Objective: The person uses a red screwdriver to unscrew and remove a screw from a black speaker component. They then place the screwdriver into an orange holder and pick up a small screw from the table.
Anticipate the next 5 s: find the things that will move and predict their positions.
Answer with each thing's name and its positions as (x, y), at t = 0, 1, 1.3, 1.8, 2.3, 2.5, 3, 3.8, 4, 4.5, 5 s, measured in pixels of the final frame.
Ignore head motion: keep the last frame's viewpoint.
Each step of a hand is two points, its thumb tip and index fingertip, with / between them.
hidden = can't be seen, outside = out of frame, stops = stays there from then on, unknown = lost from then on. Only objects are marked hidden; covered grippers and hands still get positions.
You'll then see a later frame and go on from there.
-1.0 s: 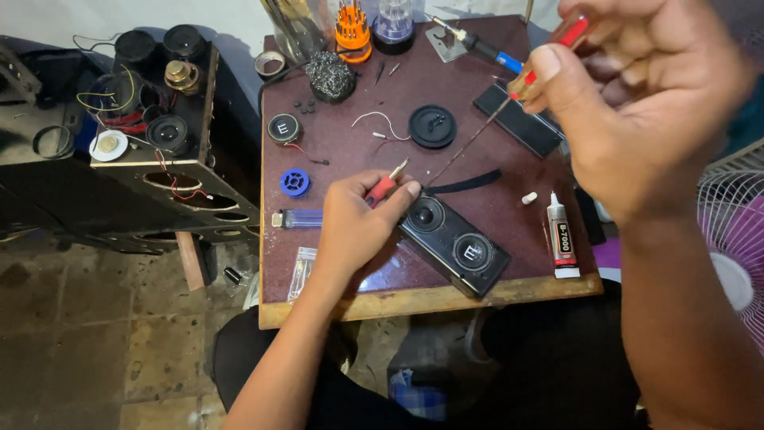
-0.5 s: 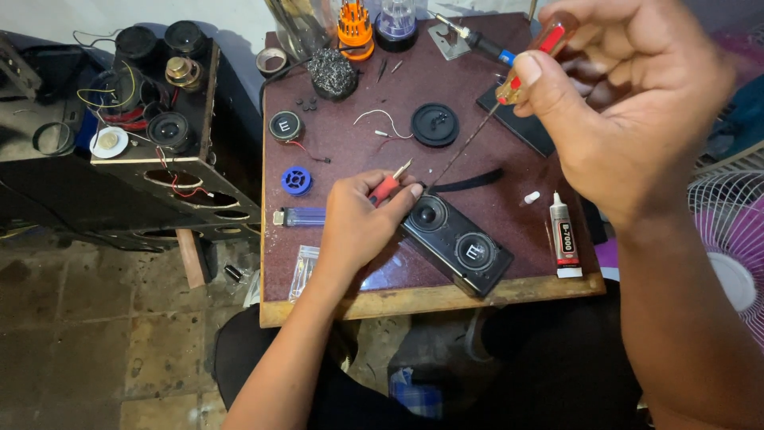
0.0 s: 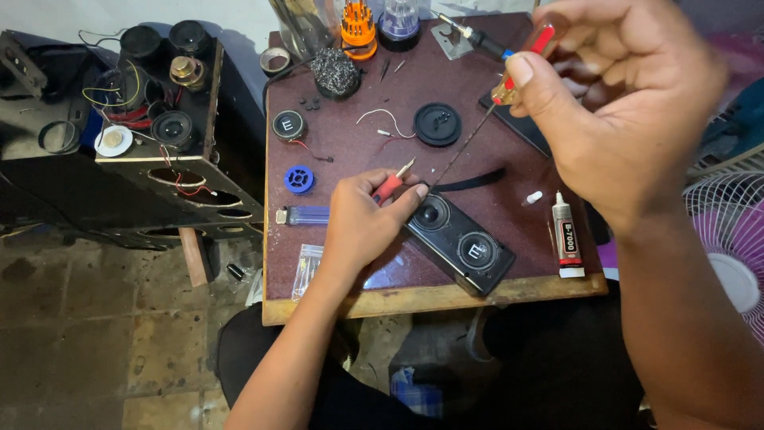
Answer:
long screwdriver with translucent red handle: (495, 104) (462, 120) (460, 118) (465, 122) (463, 133) (455, 142) (462, 135) (645, 15) (680, 109) (513, 210) (546, 224)
short red and black screwdriver: (390, 185) (391, 187) (390, 187) (389, 186) (389, 187) (389, 188) (389, 188) (374, 187) (400, 181) (440, 200) (466, 196)
left hand: (423, 189)/(419, 187) (417, 185)/(403, 206) (416, 187)/(408, 205) (415, 186)/(414, 197) (414, 187)/(416, 193) (414, 188)/(415, 194) (415, 187)/(413, 197) (369, 162)/(391, 162) (381, 162)/(396, 157) (424, 187)/(437, 175) (421, 205)/(407, 165)
right hand: (509, 46)/(542, 28) (450, 98)/(486, 61) (501, 93)/(461, 53) (473, 99)/(467, 79) (456, 106)/(506, 97) (466, 128)/(472, 118) (468, 113)/(483, 105) (646, 88)/(616, 74) (716, 105)/(708, 83) (456, 235)/(460, 193) (482, 232)/(482, 200)

